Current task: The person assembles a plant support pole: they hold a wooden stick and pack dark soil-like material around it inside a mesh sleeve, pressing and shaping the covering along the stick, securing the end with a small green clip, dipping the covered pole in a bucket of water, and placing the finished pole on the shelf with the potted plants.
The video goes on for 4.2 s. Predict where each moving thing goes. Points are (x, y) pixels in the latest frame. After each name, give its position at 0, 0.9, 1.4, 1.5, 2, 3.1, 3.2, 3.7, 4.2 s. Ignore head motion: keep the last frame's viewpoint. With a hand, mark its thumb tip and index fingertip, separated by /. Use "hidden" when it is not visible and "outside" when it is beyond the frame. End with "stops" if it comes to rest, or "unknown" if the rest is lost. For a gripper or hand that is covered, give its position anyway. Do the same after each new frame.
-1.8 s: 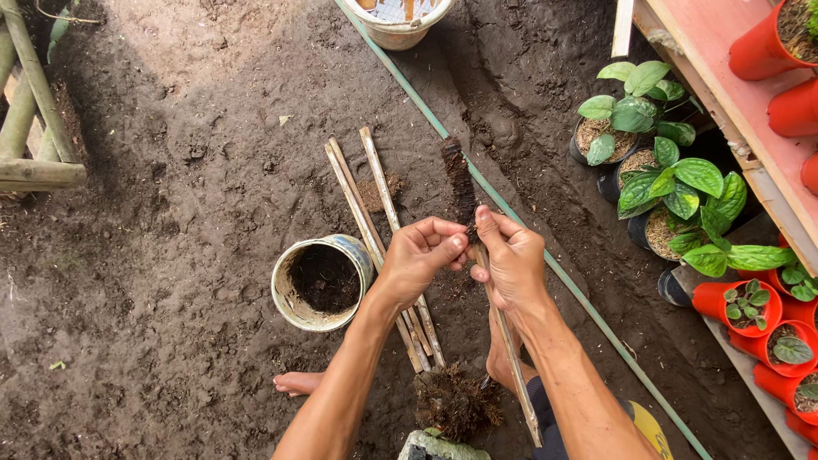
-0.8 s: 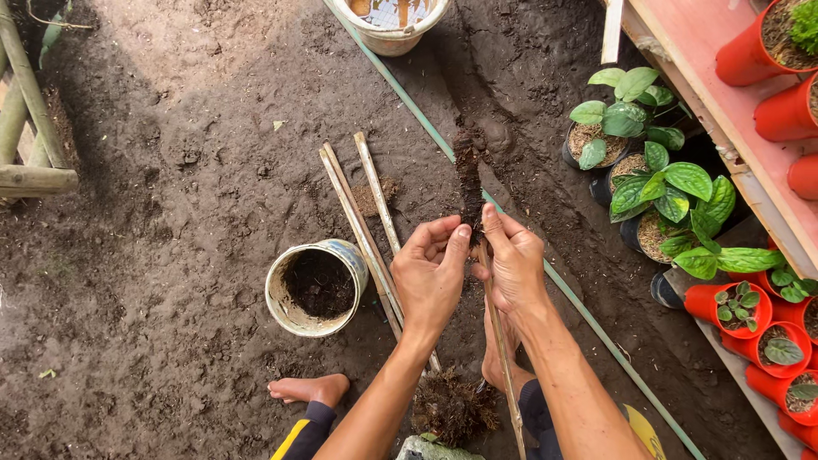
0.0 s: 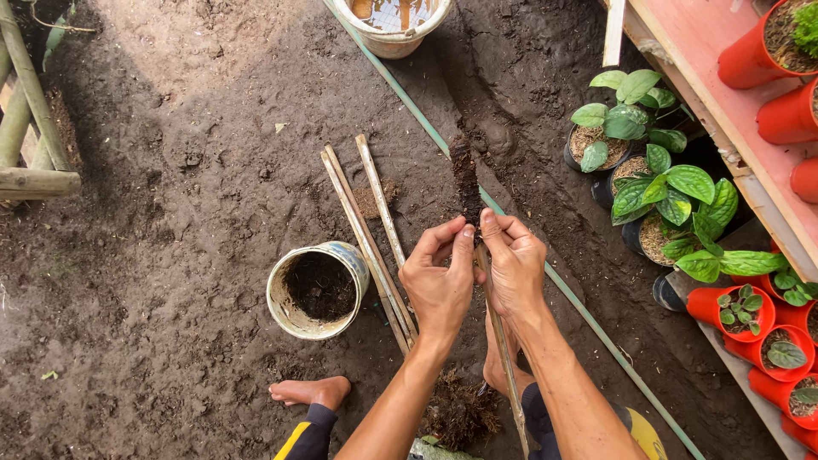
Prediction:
wooden stick with dark fibre-wrapped end: (489, 299) (490, 302) (485, 299) (487, 298) (484, 292) (475, 252) (494, 204) outside hidden
small green spool of dark thread: hidden hidden hidden hidden hidden (328, 316) (311, 305) hidden hidden
left hand: (468, 232)/(463, 221) (463, 242)/(453, 219) (461, 237)/(457, 219) (460, 237)/(457, 213) (398, 307)/(401, 304) (334, 337)/(331, 303) (307, 329)/(311, 286) unknown
right hand: (489, 214)/(480, 223) (472, 223)/(467, 216) (469, 227)/(468, 212) (470, 227)/(472, 213) (471, 217)/(471, 204) (478, 136)/(483, 121) (456, 64)/(463, 41) (676, 183)/outside unknown

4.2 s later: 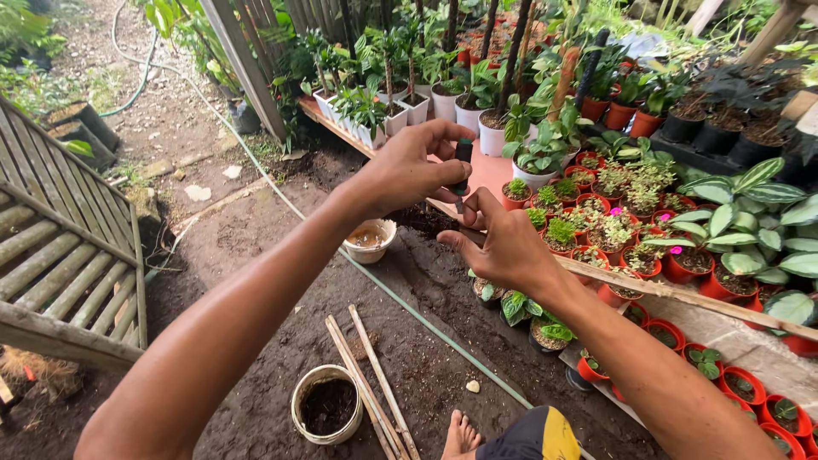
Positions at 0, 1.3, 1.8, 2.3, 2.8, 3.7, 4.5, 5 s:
wooden stick with dark fibre-wrapped end: (575, 266) (605, 274) (593, 276) (593, 280) (595, 277) (616, 270) (622, 281) (624, 292)
small green spool of dark thread: (461, 164) (484, 174) (510, 204) (486, 175) (491, 176) (436, 246) (461, 300) (439, 224)
left hand: (467, 169)/(471, 141) (495, 169)/(479, 163) (513, 204)/(506, 187) (494, 170)/(490, 167) (504, 174)/(496, 164) (446, 240)/(436, 236) (484, 289)/(473, 292) (476, 247)/(442, 241)
right hand: (443, 239)/(471, 215) (488, 223)/(519, 211) (489, 241)/(506, 220) (476, 252)/(503, 231) (475, 263)/(473, 241) (526, 217)/(527, 198) (524, 219)/(524, 204) (499, 301)/(491, 285)

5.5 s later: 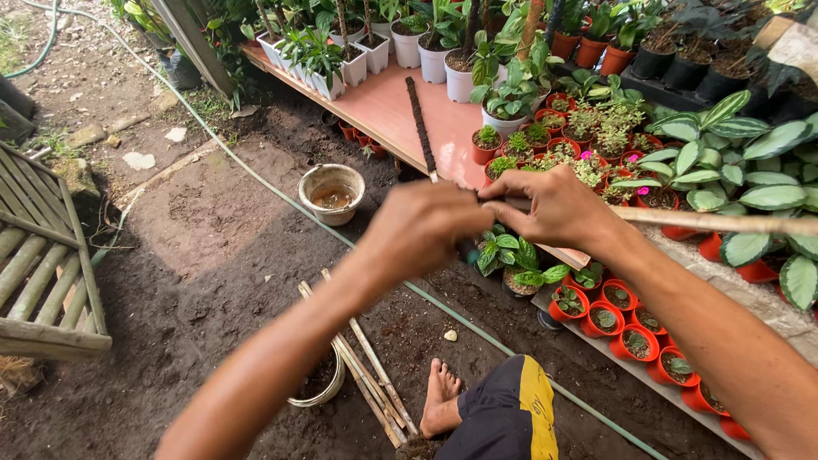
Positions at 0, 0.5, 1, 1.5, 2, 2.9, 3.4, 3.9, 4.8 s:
wooden stick with dark fibre-wrapped end: (620, 213) (613, 220) (610, 217) (616, 210) (616, 235) (633, 207) (632, 224) (627, 209) (636, 222)
small green spool of dark thread: (468, 252) (441, 267) (445, 229) (449, 187) (466, 252) (448, 245) (439, 241) (445, 169) hidden
left hand: (467, 224)/(461, 231) (486, 252)/(455, 270) (450, 227)/(442, 223) (464, 187)/(445, 181) (494, 247)/(479, 255) (490, 232)/(498, 234) (481, 228)/(458, 248) (467, 187)/(434, 176) (477, 201)/(451, 215)
right hand: (492, 213)/(486, 196) (489, 209)/(487, 188) (482, 225)/(473, 206) (491, 230)/(481, 214) (495, 202)/(493, 180) (506, 200)/(503, 178) (500, 206)/(499, 178) (496, 248)/(491, 231) (500, 223)/(499, 206)

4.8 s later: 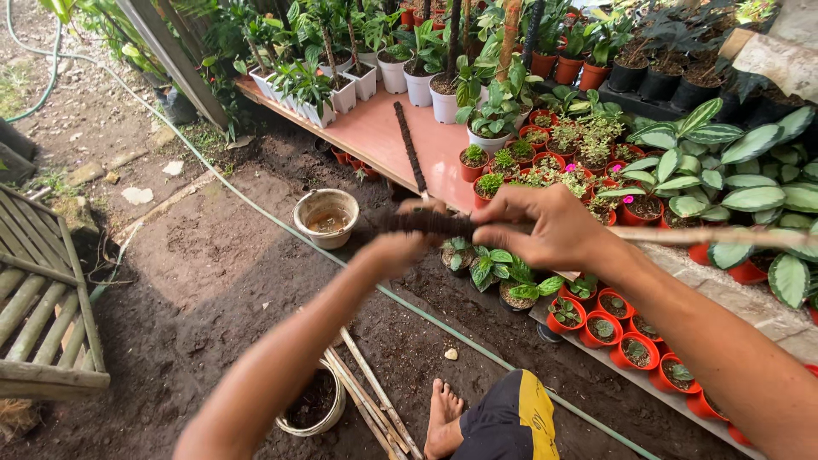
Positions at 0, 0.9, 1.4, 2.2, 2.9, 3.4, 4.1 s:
wooden stick with dark fibre-wrapped end: (611, 234) (603, 252) (600, 245) (584, 232) (588, 233) (603, 252) (598, 251)
small green spool of dark thread: hidden (432, 276) (420, 224) (423, 222) (449, 255) (448, 293) (440, 288)
left hand: (460, 220)/(437, 235) (467, 273)/(456, 274) (461, 244)/(423, 239) (445, 243)/(414, 234) (452, 240)/(443, 240) (487, 280)/(458, 299) (471, 267)/(451, 289)
right hand: (483, 241)/(481, 225) (480, 237)/(484, 223) (483, 285)/(479, 269) (485, 285)/(478, 265) (478, 258)/(472, 245) (480, 235)/(484, 217) (478, 227)/(488, 211)

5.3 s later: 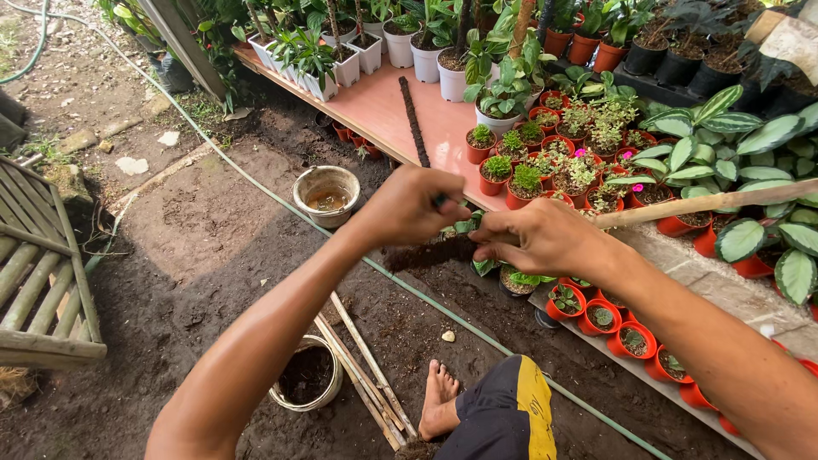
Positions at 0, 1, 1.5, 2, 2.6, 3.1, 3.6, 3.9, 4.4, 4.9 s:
wooden stick with dark fibre-wrapped end: (603, 221) (605, 233) (595, 225) (598, 243) (601, 239) (593, 235) (604, 241) (595, 239) (605, 238) (588, 237)
small green spool of dark thread: (438, 201) (428, 243) (420, 202) (474, 311) (426, 251) (439, 214) (434, 214) (431, 215) (443, 243) (462, 277)
left hand: (461, 213)/(431, 208) (468, 226)/(448, 250) (452, 226)/(412, 217) (490, 299)/(474, 304) (457, 249)/(443, 259) (458, 227)/(435, 225) (488, 294)/(478, 298) (461, 235)/(431, 231) (455, 241)/(435, 246) (477, 277)/(458, 281)
right hand: (486, 253)/(482, 243) (478, 206)/(484, 187) (484, 266)/(473, 248) (482, 225)/(489, 211) (484, 233)/(485, 213) (489, 271)/(478, 263) (493, 232)/(499, 215) (487, 288)/(482, 272) (492, 269)/(483, 250) (485, 241)/(485, 220)

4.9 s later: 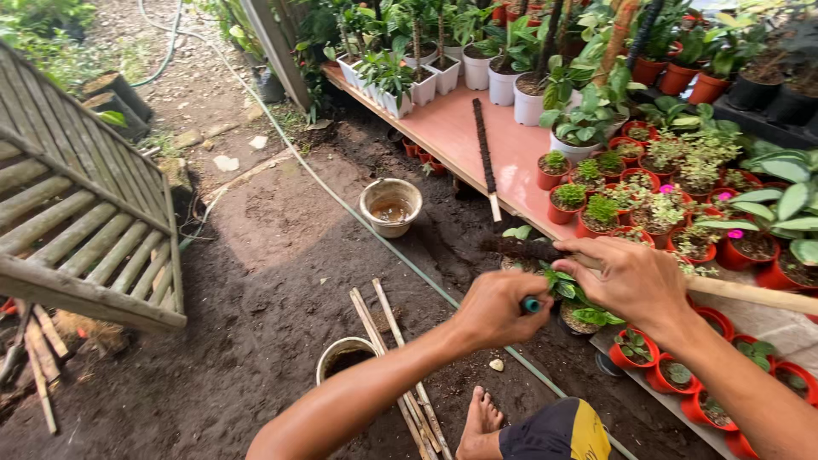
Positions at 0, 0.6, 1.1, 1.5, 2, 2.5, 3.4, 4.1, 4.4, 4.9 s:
wooden stick with dark fibre-wrapped end: (677, 281) (664, 287) (681, 293) (691, 307) (649, 331) (665, 332) (581, 332) (585, 266) (541, 233) (495, 263)
small green spool of dark thread: (529, 304) (488, 286) (483, 246) (549, 334) (506, 309) (508, 300) (510, 284) (457, 315) (435, 280) hidden
left hand: (545, 307)/(525, 308) (535, 286)/(507, 301) (520, 271)/(496, 268) (545, 332)/(541, 328) (545, 309)/(517, 323) (520, 303)/(510, 299) (537, 271)/(534, 270) (474, 303)/(476, 309) (449, 267)/(452, 270) (425, 291)/(427, 296)
right hand: (557, 271)/(558, 249) (553, 269)/(561, 242) (550, 311)/(547, 286) (553, 286)/(566, 270) (559, 281)/(559, 269) (561, 311)/(555, 299) (570, 262)/(559, 271) (575, 214)/(566, 218) (534, 188)/(530, 188) (508, 238)/(506, 239)

